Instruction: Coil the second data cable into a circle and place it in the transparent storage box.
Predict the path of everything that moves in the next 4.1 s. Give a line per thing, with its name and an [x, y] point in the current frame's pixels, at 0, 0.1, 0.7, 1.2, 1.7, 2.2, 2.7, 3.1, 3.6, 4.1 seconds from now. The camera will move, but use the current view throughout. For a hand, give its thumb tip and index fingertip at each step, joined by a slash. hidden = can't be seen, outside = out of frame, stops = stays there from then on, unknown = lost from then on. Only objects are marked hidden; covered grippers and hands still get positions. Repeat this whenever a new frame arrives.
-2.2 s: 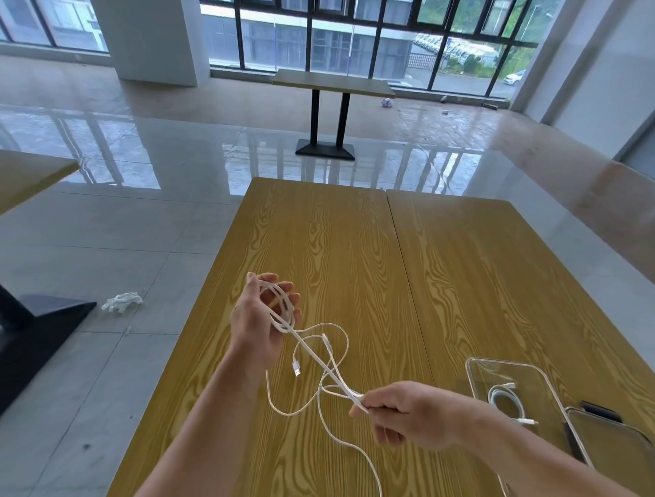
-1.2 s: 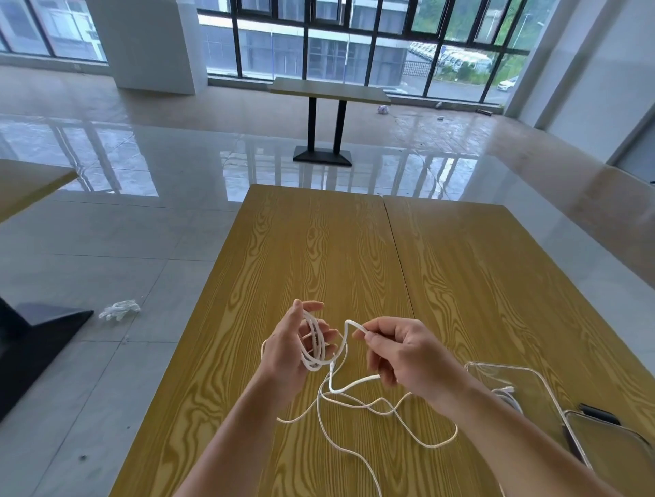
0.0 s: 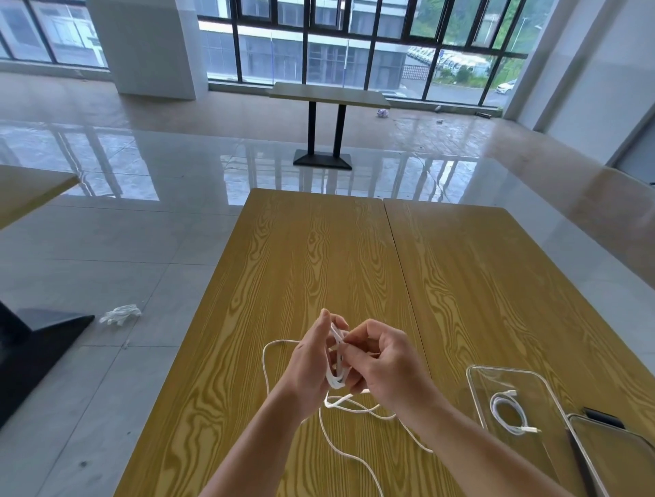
thick white data cable: [337, 361] [336, 361] [330, 357] [288, 326] [316, 339] [333, 347] [338, 360] [329, 352] [295, 335] [326, 356]
left hand: [331, 310]/[351, 331] [329, 309]/[351, 334] [337, 318]/[345, 333] [269, 275]/[287, 289] [309, 290]/[329, 301] [331, 306]/[348, 322] [351, 313]/[356, 327] [327, 313]/[339, 319] [283, 298]/[299, 303] [322, 318]/[337, 322]
right hand: [341, 345]/[343, 349] [337, 345]/[335, 346] [336, 355]/[337, 359] [354, 400]/[349, 418] [361, 341]/[359, 356] [355, 338]/[336, 328] [337, 346]/[321, 339] [345, 357]/[329, 355] [376, 411]/[369, 424] [376, 352]/[373, 345]

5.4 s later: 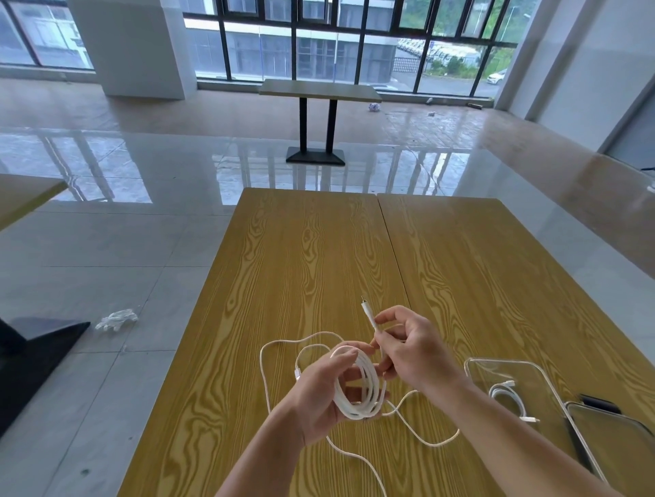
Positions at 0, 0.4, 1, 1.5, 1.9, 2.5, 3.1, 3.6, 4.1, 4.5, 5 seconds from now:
thick white data cable: [358, 383] [356, 379] [352, 381] [353, 381] [356, 376] [349, 375] [343, 368] [350, 370] [356, 373] [365, 373] [365, 371]
left hand: [360, 352]/[376, 357] [354, 346]/[354, 325] [353, 345]/[372, 344] [350, 346]/[369, 354] [345, 340]/[353, 338] [336, 337]/[344, 336] [327, 336]/[335, 338] [332, 338]/[339, 340] [350, 362]/[347, 343] [350, 353]/[344, 350] [331, 344]/[328, 346]
right hand: [377, 331]/[373, 325] [376, 339]/[365, 334] [342, 370]/[354, 364] [355, 360]/[358, 366] [351, 355]/[352, 360] [351, 363]/[349, 361] [381, 400]/[355, 363] [351, 374]/[361, 361] [362, 372]/[370, 364] [367, 369]/[375, 347] [377, 372]/[379, 354]

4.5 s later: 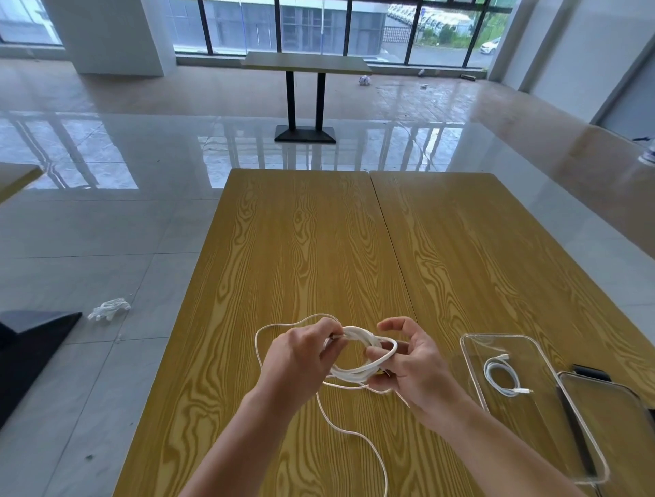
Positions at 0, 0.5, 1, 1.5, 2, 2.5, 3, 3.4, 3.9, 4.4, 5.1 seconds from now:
thick white data cable: [361, 355] [361, 354] [353, 347] [353, 346] [354, 352] [367, 359] [419, 378] [479, 393] [517, 400] [506, 415] [520, 421]
left hand: [345, 336]/[339, 333] [326, 327]/[323, 330] [346, 336]/[343, 324] [335, 315]/[336, 312] [341, 314]/[343, 318] [366, 319]/[362, 322] [431, 345]/[427, 344] [514, 367]/[500, 358] [527, 390]/[513, 376] [514, 417]/[514, 399] [535, 432]/[531, 416]
right hand: [364, 351]/[371, 329] [374, 353]/[375, 336] [379, 355]/[367, 331] [377, 364]/[374, 343] [383, 338]/[376, 337] [397, 380]/[379, 341] [462, 403]/[442, 369] [511, 383]/[510, 379] [552, 396]/[553, 392] [538, 409]/[539, 410] [554, 426]/[545, 420]

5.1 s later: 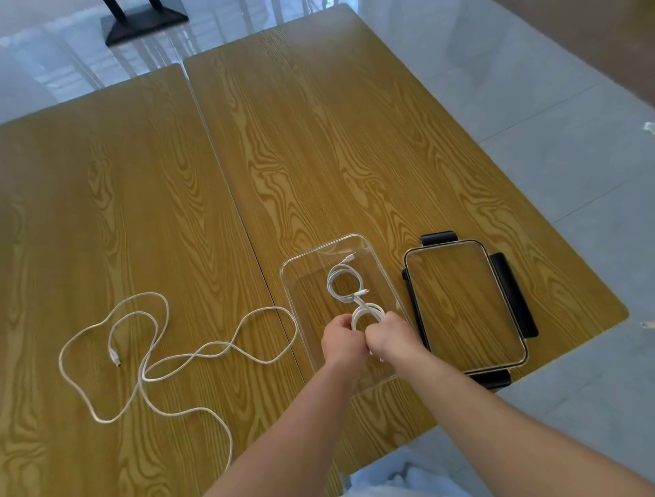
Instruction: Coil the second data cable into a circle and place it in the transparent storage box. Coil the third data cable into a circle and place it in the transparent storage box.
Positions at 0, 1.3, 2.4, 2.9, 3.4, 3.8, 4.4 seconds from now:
thin white data cable: [142, 376] [142, 376] [142, 376] [142, 376] [142, 376] [138, 376] [114, 377]
left hand: [366, 336]/[364, 320] [356, 320]/[363, 330] [86, 436]/[112, 428] [33, 474]/[52, 471] [93, 387]/[99, 385] [136, 379]/[141, 384] [93, 384]/[102, 383]
right hand: [375, 329]/[378, 318] [403, 301]/[396, 303] [234, 331]/[218, 347] [147, 354]/[143, 368] [134, 359]/[141, 360] [141, 380]/[157, 378] [139, 350]/[139, 365]

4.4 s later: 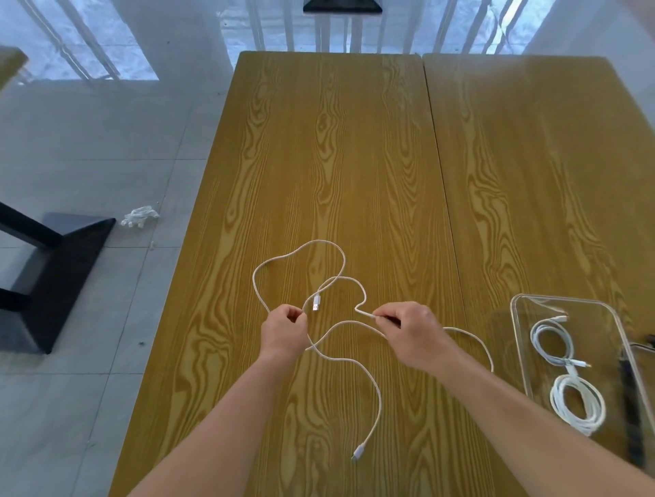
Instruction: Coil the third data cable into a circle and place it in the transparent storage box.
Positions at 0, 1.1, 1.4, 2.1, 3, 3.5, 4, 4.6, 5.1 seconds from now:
thin white data cable: [333, 323] [371, 338] [372, 345] [380, 373] [410, 398] [385, 393] [346, 348] [342, 336] [335, 354]
left hand: [299, 316]/[305, 319] [326, 275]/[346, 294] [331, 256]/[335, 279] [367, 266]/[352, 284] [445, 317]/[466, 330] [390, 295]/[431, 344] [286, 251]/[329, 243] [263, 255]/[300, 248] [260, 235]/[300, 237]
right hand: [381, 314]/[371, 326] [440, 305]/[421, 321] [435, 338]/[418, 319] [405, 333]/[402, 352] [434, 267]/[421, 272] [417, 277]/[391, 263] [432, 296]/[410, 294] [395, 355]/[369, 347] [410, 371]/[397, 386]

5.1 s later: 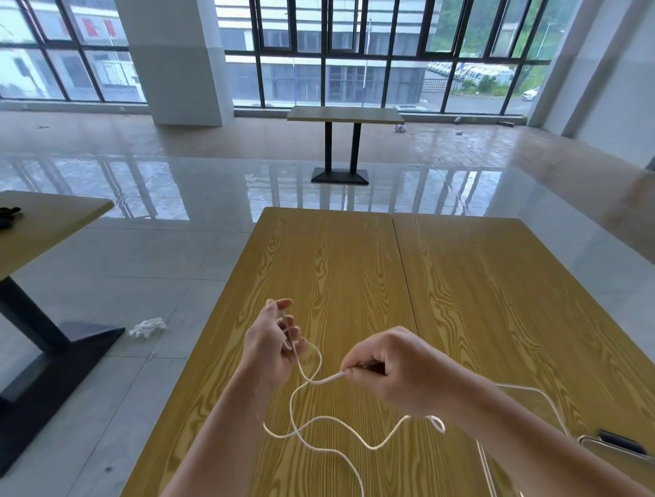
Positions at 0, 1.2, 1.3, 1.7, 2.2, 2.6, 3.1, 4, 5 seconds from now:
thin white data cable: [312, 381] [320, 353] [319, 353] [322, 354] [322, 356] [316, 367] [314, 374] [333, 368] [318, 354]
left hand: [272, 304]/[296, 308] [295, 297]/[320, 311] [293, 296]/[319, 305] [295, 304]/[317, 299] [303, 311]/[318, 305] [262, 320]/[269, 320] [290, 302]/[314, 311] [346, 327]/[364, 338] [306, 319]/[326, 317]
right hand: [350, 366]/[344, 379] [396, 302]/[388, 305] [388, 312]/[378, 317] [360, 352]/[357, 365] [358, 363]/[355, 377] [370, 374]/[369, 387] [345, 342]/[336, 348] [351, 302]/[346, 314] [403, 283]/[396, 287]

